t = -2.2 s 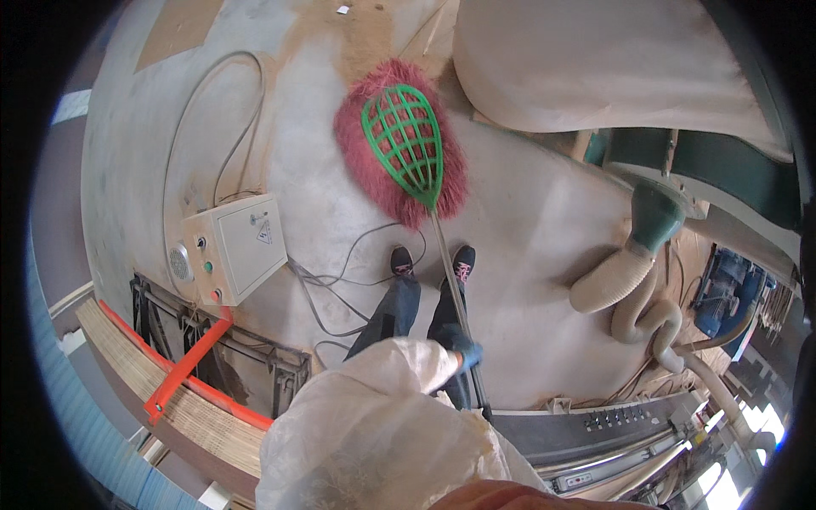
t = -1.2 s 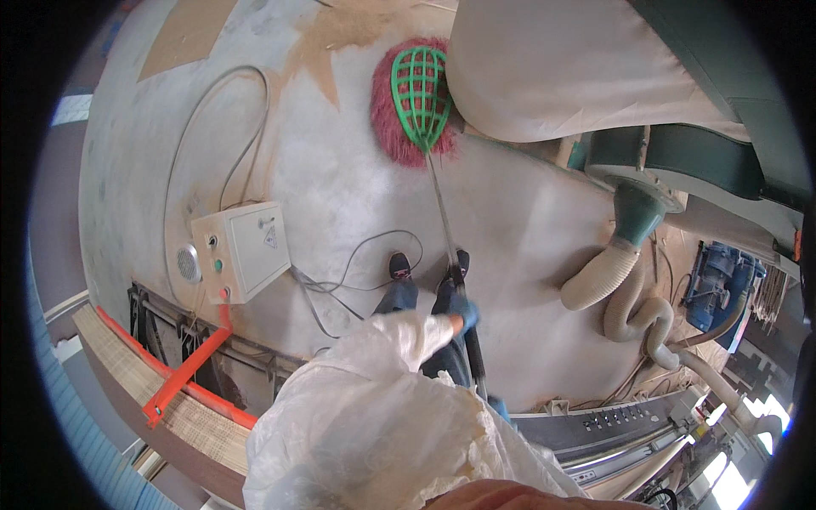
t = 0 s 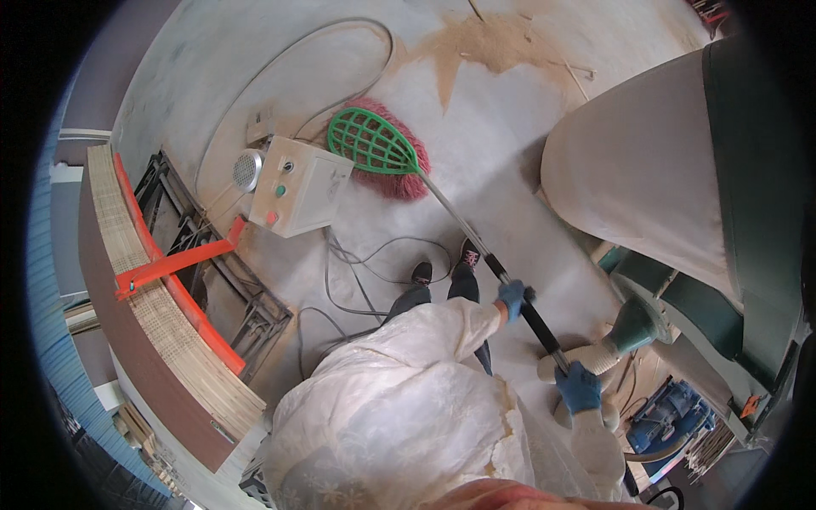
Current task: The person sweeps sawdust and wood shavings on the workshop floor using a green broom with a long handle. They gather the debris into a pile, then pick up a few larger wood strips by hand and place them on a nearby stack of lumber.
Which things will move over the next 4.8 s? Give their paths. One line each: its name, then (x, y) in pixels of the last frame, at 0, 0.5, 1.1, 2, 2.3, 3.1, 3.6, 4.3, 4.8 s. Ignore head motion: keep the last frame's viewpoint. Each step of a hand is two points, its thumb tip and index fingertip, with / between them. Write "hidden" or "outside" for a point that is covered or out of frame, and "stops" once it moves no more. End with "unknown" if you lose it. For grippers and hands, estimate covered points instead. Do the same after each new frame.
green broom with red bristles and long metal handle: (420, 172) (426, 142) (491, 100) (405, 150) (352, 139) (414, 134) (461, 112) (472, 93) (470, 35)
pile of sawdust and wood shavings: (487, 43) (487, 43) (487, 43) (487, 43) (487, 43) (487, 43) (487, 43) (487, 43) (502, 1)
left hand: (519, 281)/(522, 283) (518, 235)/(517, 234) (569, 223)/(562, 221) (527, 238)/(536, 244) (464, 226)/(466, 229) (528, 241)/(536, 248) (545, 244)/(544, 248) (564, 240)/(556, 238) (538, 154)/(529, 154)
right hand: (558, 371)/(570, 374) (563, 313)/(575, 325) (594, 313)/(597, 330) (579, 320)/(590, 329) (507, 296)/(524, 301) (551, 332)/(570, 340) (543, 327)/(560, 340) (580, 254)/(592, 269) (559, 268)/(572, 288)

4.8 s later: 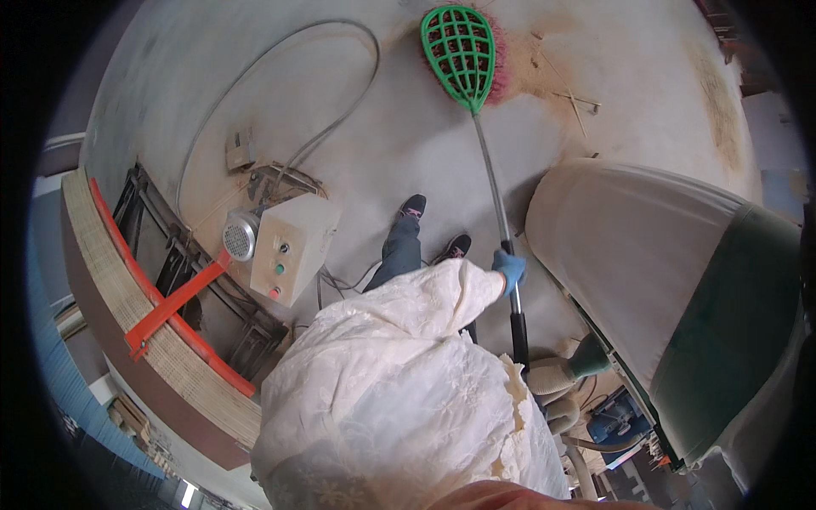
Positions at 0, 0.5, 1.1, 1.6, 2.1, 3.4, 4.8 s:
green broom with red bristles and long metal handle: (476, 115) (421, 204) (512, 119) (455, 63) (454, 12) (452, 24) (154, 108)
pile of sawdust and wood shavings: (520, 70) (510, 74) (558, 84) (507, 61) stops
left hand: (521, 260)/(513, 257) (507, 315)/(509, 316) (531, 267)/(528, 267) (478, 180)/(477, 185) (490, 138)/(489, 143) (521, 165)/(521, 170) (211, 94)/(216, 94)
right hand: (513, 390)/(520, 398) (550, 418)/(561, 420) (524, 391)/(528, 400) (476, 290)/(485, 303) (502, 258)/(512, 272) (567, 336)/(580, 326) outside

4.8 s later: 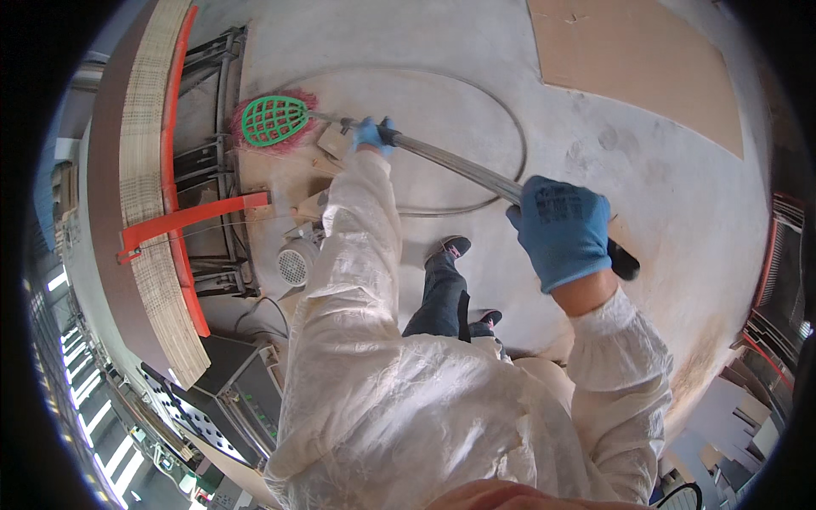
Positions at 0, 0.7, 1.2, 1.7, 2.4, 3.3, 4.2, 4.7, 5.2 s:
green broom with red bristles and long metal handle: (312, 115) (532, 172) (604, 231) (513, 228) (574, 363) (555, 328) (627, 328) (664, 312) (636, 259)
pile of sawdust and wood shavings: (584, 267) (584, 267) (584, 267) (584, 267) (584, 267) (610, 345) (623, 327) (647, 334) (650, 317)
left hand: (372, 116)/(376, 118) (612, 305)/(605, 307) (603, 412)/(600, 418) (506, 322)/(509, 328) (501, 435)/(498, 437) (445, 403)/(443, 407) (519, 357)/(514, 355) (567, 323)/(565, 323) (528, 296)/(522, 295)
right hand: (522, 210)/(543, 207) (639, 497)/(647, 501) outside (523, 500)/(528, 496) outside (367, 506)/(370, 507) (443, 431)/(434, 440) (465, 380)/(452, 388) (421, 429)/(424, 436)

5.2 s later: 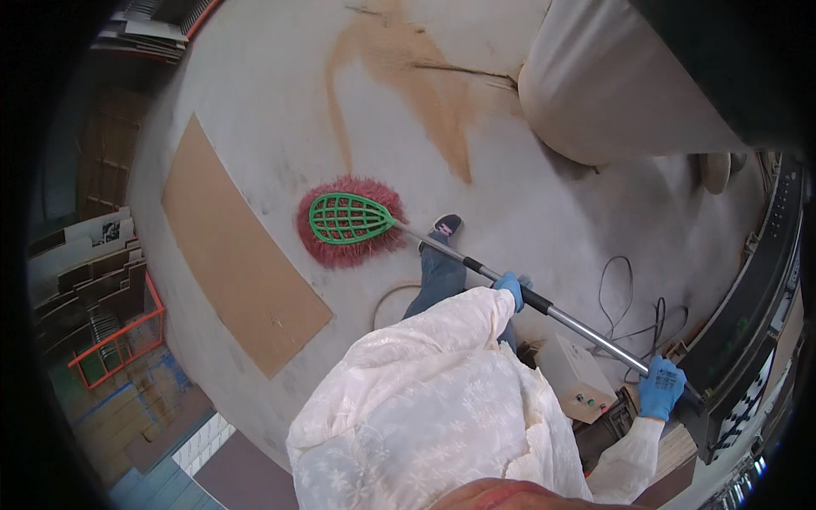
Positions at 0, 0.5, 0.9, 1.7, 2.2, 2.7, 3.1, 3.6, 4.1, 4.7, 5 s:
green broom with red bristles and long metal handle: (395, 223) (369, 85) (355, 70) (200, 146) (213, 47) (196, 19) outside (158, 46) (165, 94) (184, 5) outside
pile of sawdust and wood shavings: (414, 70) (414, 70) (422, 83) (334, 10) (334, 10) outside outside (185, 4) (185, 4) outside outside
long pale wood strip: (495, 95) (495, 95) (495, 95) (495, 95) (495, 95) (495, 95) (495, 95) (495, 95) (495, 95) outside outside
left hand: (511, 273)/(514, 273) (431, 165)/(434, 168) (413, 192)/(413, 193) (170, 342)/(169, 346) (157, 213)/(159, 215) (158, 137)/(159, 143) (199, 52)/(201, 56) (147, 161)/(148, 162) (141, 214)/(143, 213) (170, 80)/(171, 83) (170, 81)/(171, 84)
right hand: (649, 375)/(655, 371) (491, 299)/(502, 306) (429, 352)/(440, 361) (86, 416)/(90, 425) (54, 308)/(50, 311) (43, 231)/(42, 238) (98, 153)/(97, 156) (82, 263)/(77, 272) (73, 269)/(68, 275) (95, 162)/(93, 168) (93, 169)/(90, 174)

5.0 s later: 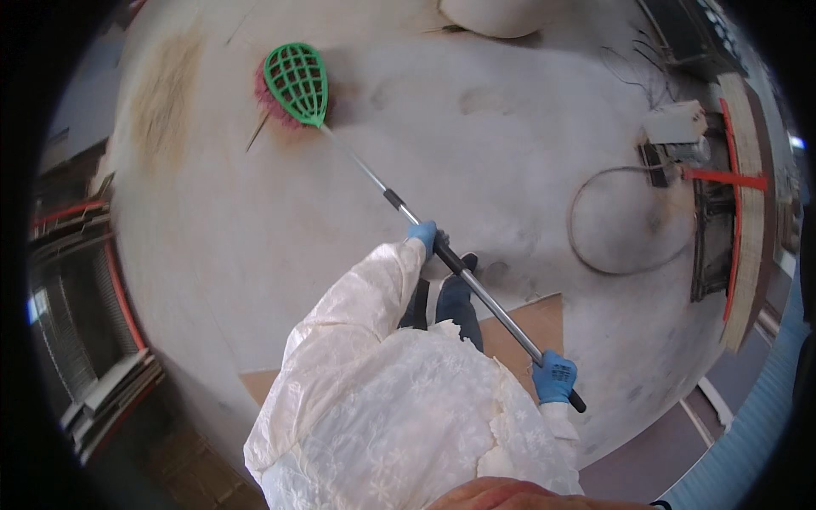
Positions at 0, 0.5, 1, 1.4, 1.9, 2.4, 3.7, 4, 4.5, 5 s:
green broom with red bristles and long metal handle: (323, 127) (398, 142) (337, 178) (353, 187) (220, 110) (135, 101) (111, 121) (113, 113) (201, 59) (206, 86)
pile of sawdust and wood shavings: (281, 121) (248, 108) (248, 108) (248, 108) (173, 91) (128, 133) (114, 139) (146, 112) stops
left hand: (432, 224)/(433, 227) (481, 252)/(482, 253) (496, 278)/(499, 278) (536, 292)/(533, 295) (347, 140)/(350, 147) (212, 105)/(218, 108) (177, 127)/(183, 131) (183, 126)/(181, 128) (251, 180)/(249, 182) (222, 207)/(223, 209)
right hand: (536, 360)/(544, 363) (569, 407)/(573, 409) (592, 415)/(606, 414) (622, 405)/(643, 402) (422, 222)/(455, 221) (225, 127)/(241, 120) (166, 142)/(178, 139) (176, 166)/(192, 160) (236, 360)/(260, 369) (197, 339)/(218, 345)

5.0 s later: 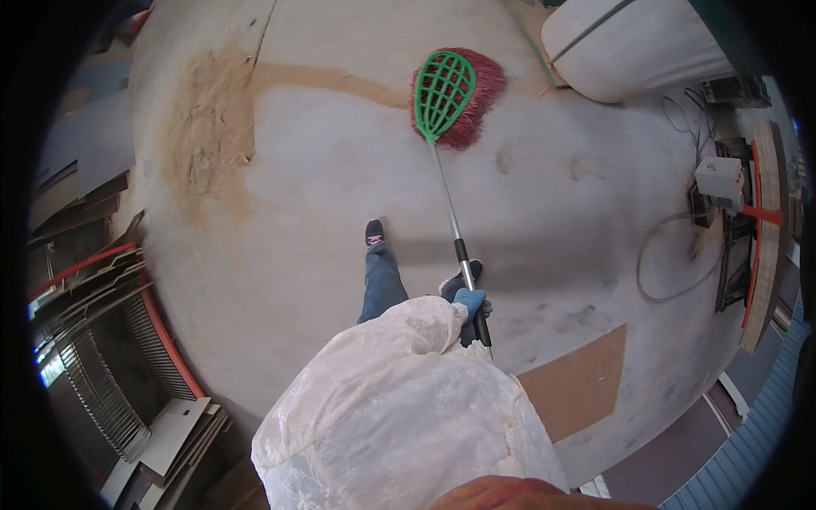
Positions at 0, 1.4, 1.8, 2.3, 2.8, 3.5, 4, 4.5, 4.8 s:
green broom with red bristles and long metal handle: (432, 144) (204, 55) (217, 40) (211, 29) (215, 81) (215, 100) stops
left hand: (483, 292)/(482, 294) (316, 62)/(318, 62) (323, 23)/(325, 23) (284, 4)/(285, 3) (269, 21)/(270, 19) (254, 11)/(256, 10) stops
right hand: (526, 416)/(536, 413) (447, 34)/(451, 33) outside outside outside (238, 63)/(236, 66) (241, 68)/(243, 68) (240, 65)/(242, 64) (235, 78)/(237, 78)

